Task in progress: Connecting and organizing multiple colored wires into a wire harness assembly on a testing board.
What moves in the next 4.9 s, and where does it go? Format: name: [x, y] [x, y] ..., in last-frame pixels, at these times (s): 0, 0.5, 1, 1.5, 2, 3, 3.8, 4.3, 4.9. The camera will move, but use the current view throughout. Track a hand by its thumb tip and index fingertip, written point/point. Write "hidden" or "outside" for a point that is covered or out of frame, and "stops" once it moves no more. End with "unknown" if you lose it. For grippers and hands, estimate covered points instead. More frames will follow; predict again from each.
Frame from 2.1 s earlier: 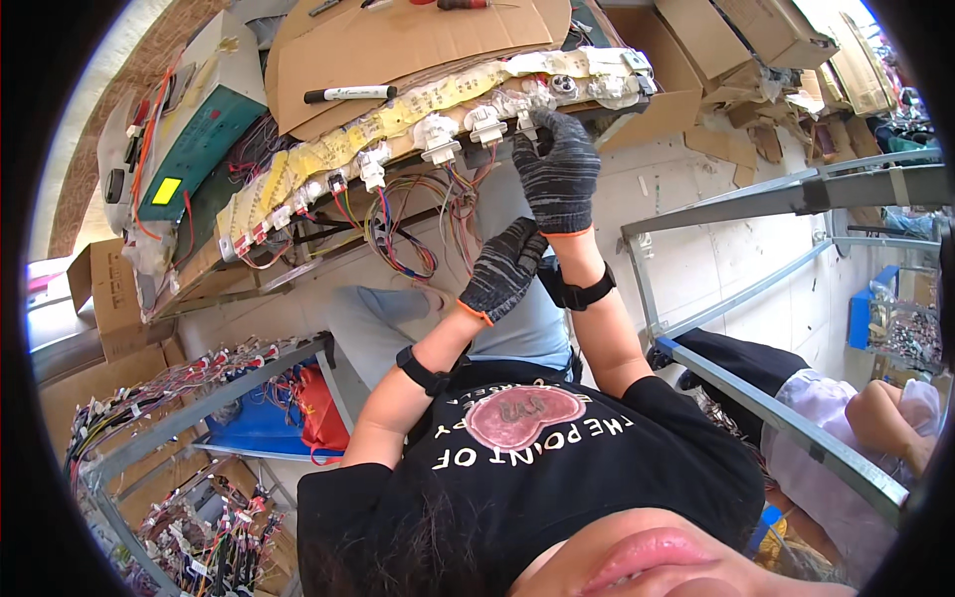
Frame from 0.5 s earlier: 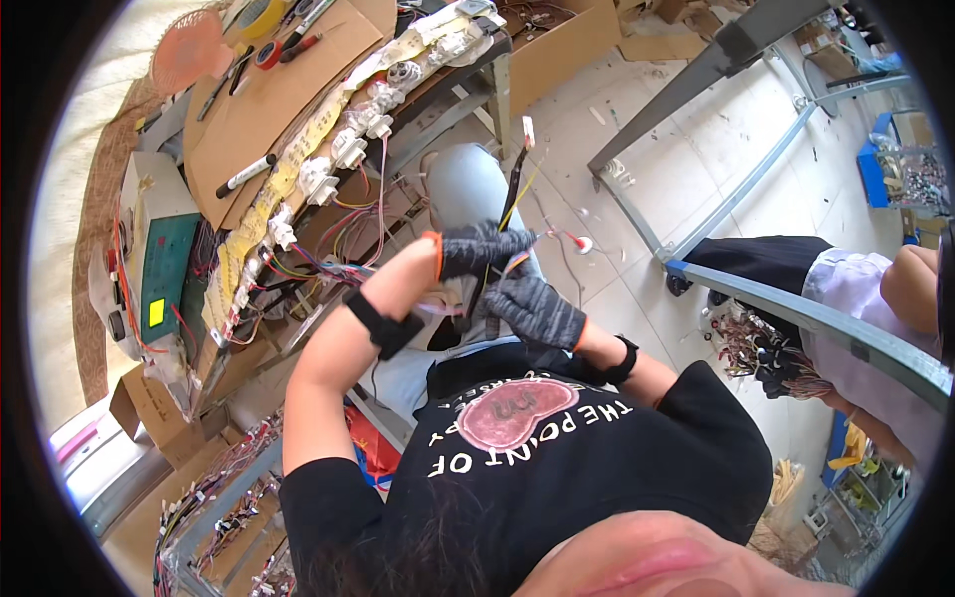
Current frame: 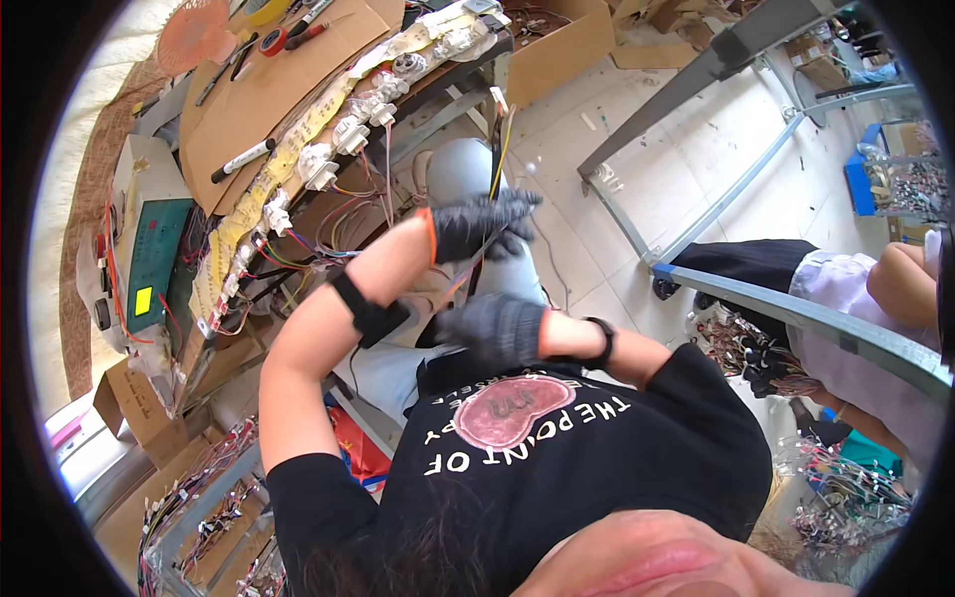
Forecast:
black-sleeved multicolored wire harness with white connectors: [483, 251] [513, 218] [477, 210] [498, 193] [486, 212] [474, 192] [462, 163] [448, 168] [467, 161]
left hand: [528, 214]/[538, 197] [537, 235]/[541, 221] [505, 209]/[515, 215] [503, 217]/[515, 211] [505, 222]/[512, 203] [485, 186]/[487, 169] [493, 169]/[483, 147] [454, 166]/[450, 144] [446, 192]/[464, 183]
right hand: [460, 350]/[444, 332] [546, 200]/[528, 191] [581, 93]/[571, 90] [564, 72]/[553, 80] [541, 58]/[533, 68] [484, 75]/[481, 74] [476, 80]/[472, 82] [457, 68]/[458, 69] [446, 65]/[456, 80]

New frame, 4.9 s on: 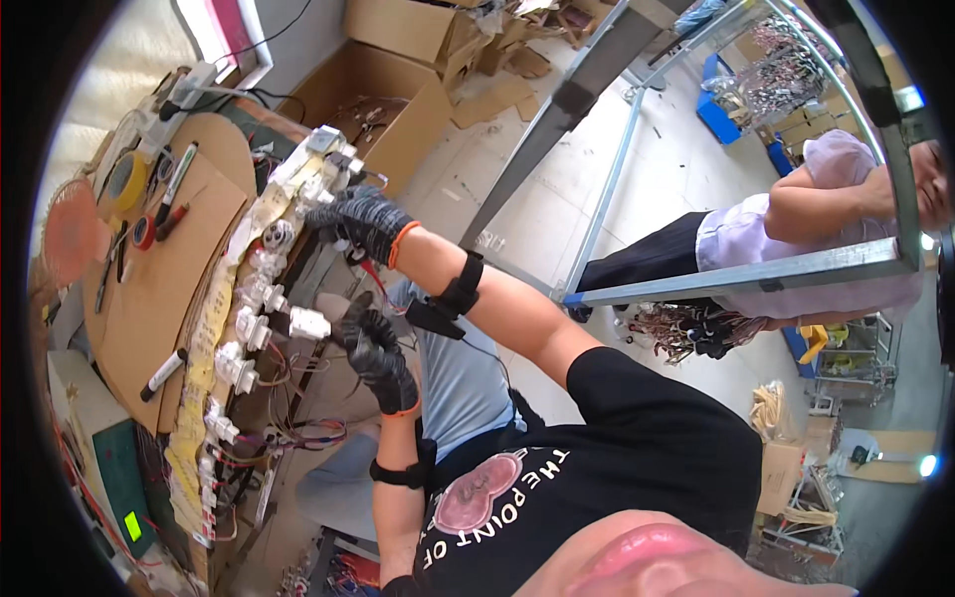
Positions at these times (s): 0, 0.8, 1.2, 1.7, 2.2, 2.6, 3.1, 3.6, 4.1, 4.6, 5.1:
black-sleeved multicolored wire harness with white connectors: [363, 306] [340, 319] [338, 311] [347, 292] [367, 324] [331, 348] [342, 355] [323, 392] [315, 384] [322, 365] [324, 380]
left hand: [356, 342]/[368, 324] [338, 336]/[318, 317] [347, 325]/[329, 309] [363, 302]/[350, 283] [381, 329]/[349, 308] [280, 478]/[280, 469] [270, 465]/[266, 457] [244, 461]/[251, 463] [235, 454]/[241, 459] [291, 464]/[281, 455] [150, 528]/[142, 522]
right hand: [308, 217]/[322, 229] [311, 269]/[312, 278] [310, 268]/[303, 264] [292, 213]/[288, 199] [284, 229]/[276, 215] [305, 225]/[282, 189] [313, 227]/[283, 179] [320, 231]/[278, 183] [307, 233]/[272, 188] [315, 224]/[278, 175] [366, 474]/[349, 465]

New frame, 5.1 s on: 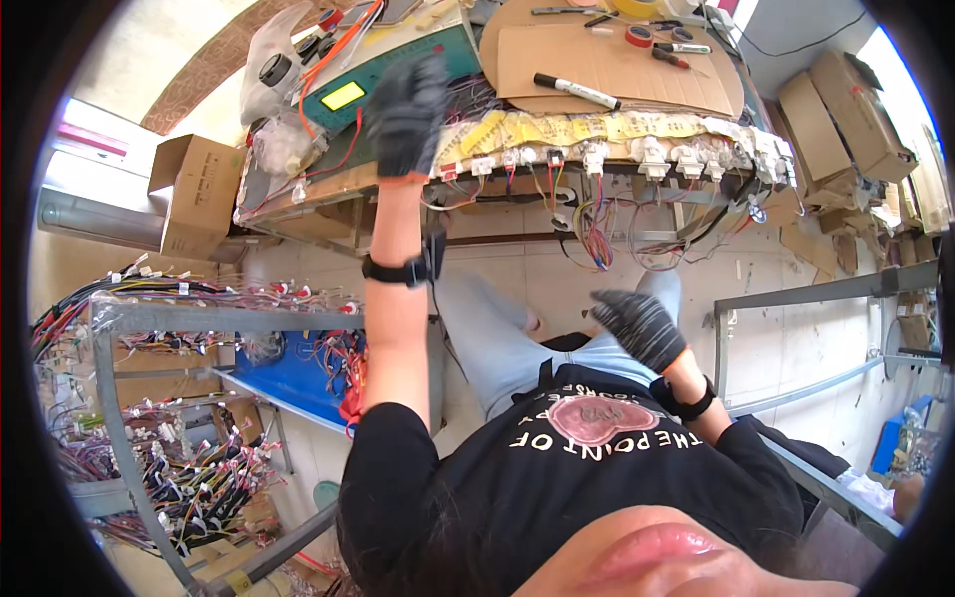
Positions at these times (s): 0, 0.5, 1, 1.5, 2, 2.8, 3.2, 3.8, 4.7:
black-sleeved multicolored wire harness with white connectors: [679, 239] [636, 243] [642, 243] [640, 242] [645, 247] [648, 241] [645, 240] [646, 247] [651, 248]
left hand: [434, 93]/[434, 82] [460, 217]/[465, 209] unknown
right hand: [604, 312]/[598, 295] [484, 214]/[483, 202] [483, 182]/[481, 178] [494, 172]/[486, 185] [504, 206]/[497, 207] [511, 217]/[512, 206] [497, 180]/[500, 176] [498, 174]/[499, 187] [605, 256]/[601, 244]

